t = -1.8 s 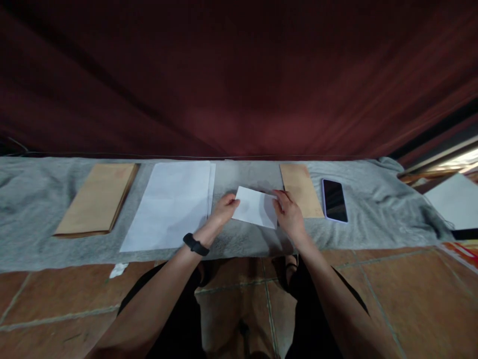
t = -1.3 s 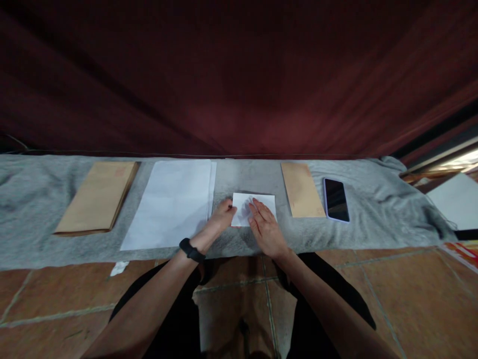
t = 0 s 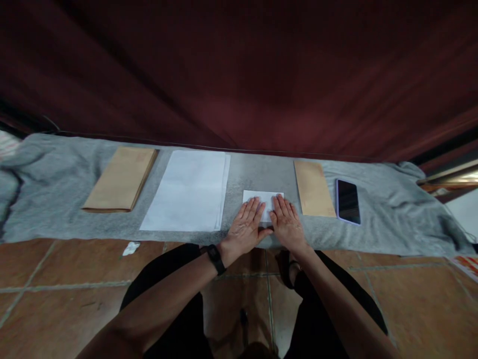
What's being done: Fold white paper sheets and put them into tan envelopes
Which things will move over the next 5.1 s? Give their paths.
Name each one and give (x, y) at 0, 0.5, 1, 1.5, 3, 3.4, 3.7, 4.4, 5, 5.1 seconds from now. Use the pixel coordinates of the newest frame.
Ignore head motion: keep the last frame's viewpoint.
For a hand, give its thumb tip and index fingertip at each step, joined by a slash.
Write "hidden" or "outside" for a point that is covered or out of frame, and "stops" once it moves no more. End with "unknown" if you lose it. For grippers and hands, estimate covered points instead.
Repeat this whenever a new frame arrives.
left hand: (271, 232)/(264, 205) (257, 219)/(256, 200) (257, 212)/(260, 195) (258, 210)/(257, 193) (255, 211)/(257, 195) (250, 209)/(249, 192) (248, 208)/(245, 191) (254, 221)/(259, 209) (252, 205)/(255, 204) (252, 198)/(252, 197)
right hand: (272, 215)/(274, 199) (277, 215)/(280, 199) (262, 213)/(262, 197) (265, 208)/(269, 193) (261, 212)/(265, 198) (272, 212)/(278, 195) (275, 212)/(281, 197) (269, 218)/(271, 200) (281, 208)/(273, 204) (283, 203)/(277, 204)

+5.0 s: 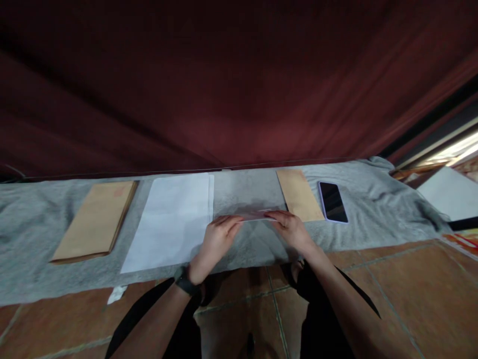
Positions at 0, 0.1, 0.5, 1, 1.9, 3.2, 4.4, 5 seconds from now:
left hand: (241, 223)/(244, 222) (239, 217)/(239, 215) (237, 216)/(235, 207) (237, 214)/(233, 200) (252, 223)/(249, 209) (241, 218)/(241, 204) (239, 238)/(248, 233) (254, 231)/(249, 213)
right hand: (271, 221)/(263, 217) (271, 216)/(266, 217) (269, 210)/(268, 210) (255, 223)/(253, 208) (256, 225)/(255, 209) (271, 209)/(264, 205) (271, 224)/(262, 220) (254, 229)/(250, 214)

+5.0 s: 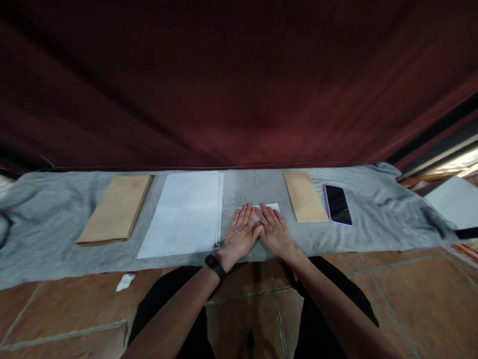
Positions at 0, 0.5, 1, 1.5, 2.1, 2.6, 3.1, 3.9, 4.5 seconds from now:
left hand: (260, 228)/(255, 211) (257, 237)/(253, 216) (252, 232)/(254, 219) (252, 234)/(247, 217) (180, 211)/(164, 199) (186, 216)/(173, 200) (264, 238)/(257, 216) (255, 234)/(246, 213) (254, 231)/(253, 214)
right hand: (260, 226)/(256, 211) (266, 220)/(269, 206) (257, 221)/(257, 207) (261, 222)/(264, 207) (265, 220)/(272, 205) (265, 219)/(269, 204) (262, 224)/(262, 209) (271, 223)/(276, 206) (258, 227)/(259, 210)

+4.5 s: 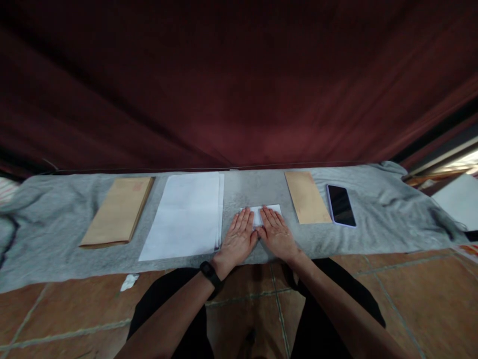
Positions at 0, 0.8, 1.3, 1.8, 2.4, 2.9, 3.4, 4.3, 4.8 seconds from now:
left hand: (255, 233)/(254, 215) (250, 229)/(247, 211) (249, 228)/(247, 211) (256, 232)/(252, 214) (255, 231)/(252, 214) (254, 231)/(252, 215) (258, 237)/(259, 223) (253, 241)/(260, 229) (252, 240)/(258, 230)
right hand: (259, 229)/(261, 212) (268, 227)/(276, 209) (270, 227)/(277, 210) (263, 228)/(267, 211) (263, 229)/(268, 211) (264, 229)/(268, 212) (264, 229)/(268, 212) (263, 229)/(260, 215) (260, 227)/(258, 214)

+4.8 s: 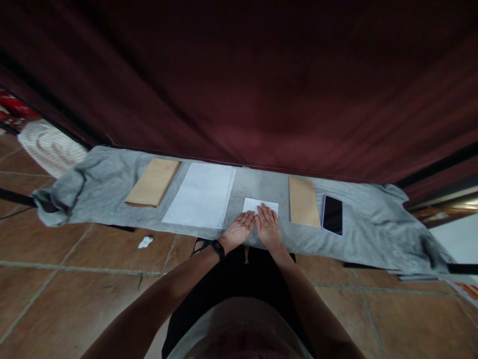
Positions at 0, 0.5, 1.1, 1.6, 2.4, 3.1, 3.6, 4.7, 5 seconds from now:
left hand: (249, 227)/(255, 220) (258, 220)/(258, 208) (257, 217)/(262, 203) (256, 216)/(252, 201) (252, 221)/(251, 207) (252, 221)/(252, 207) (250, 224)/(245, 208) (256, 220)/(259, 210) (256, 215)/(255, 202)
right hand: (258, 218)/(258, 208) (263, 222)/(268, 209) (259, 214)/(261, 204) (262, 217)/(268, 205) (267, 221)/(273, 208) (263, 235)/(269, 218) (263, 231)/(267, 215) (260, 219)/(259, 209) (261, 216)/(267, 204)

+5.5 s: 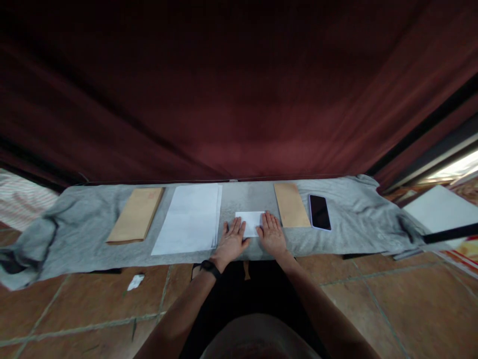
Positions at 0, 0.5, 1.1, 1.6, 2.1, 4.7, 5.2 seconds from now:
tan envelope: (136, 213) (136, 213) (136, 213) (136, 213) (136, 213) hidden (221, 232)
left hand: (247, 240)/(245, 224) (240, 230)/(245, 229) (238, 224)/(236, 214) (236, 220)/(238, 210) (258, 234)/(251, 220) unknown
right hand: (259, 229)/(263, 215) (259, 234)/(256, 223) (268, 219)/(267, 217) (251, 234)/(251, 221) (256, 237)/(251, 222) (251, 229)/(248, 224) unknown

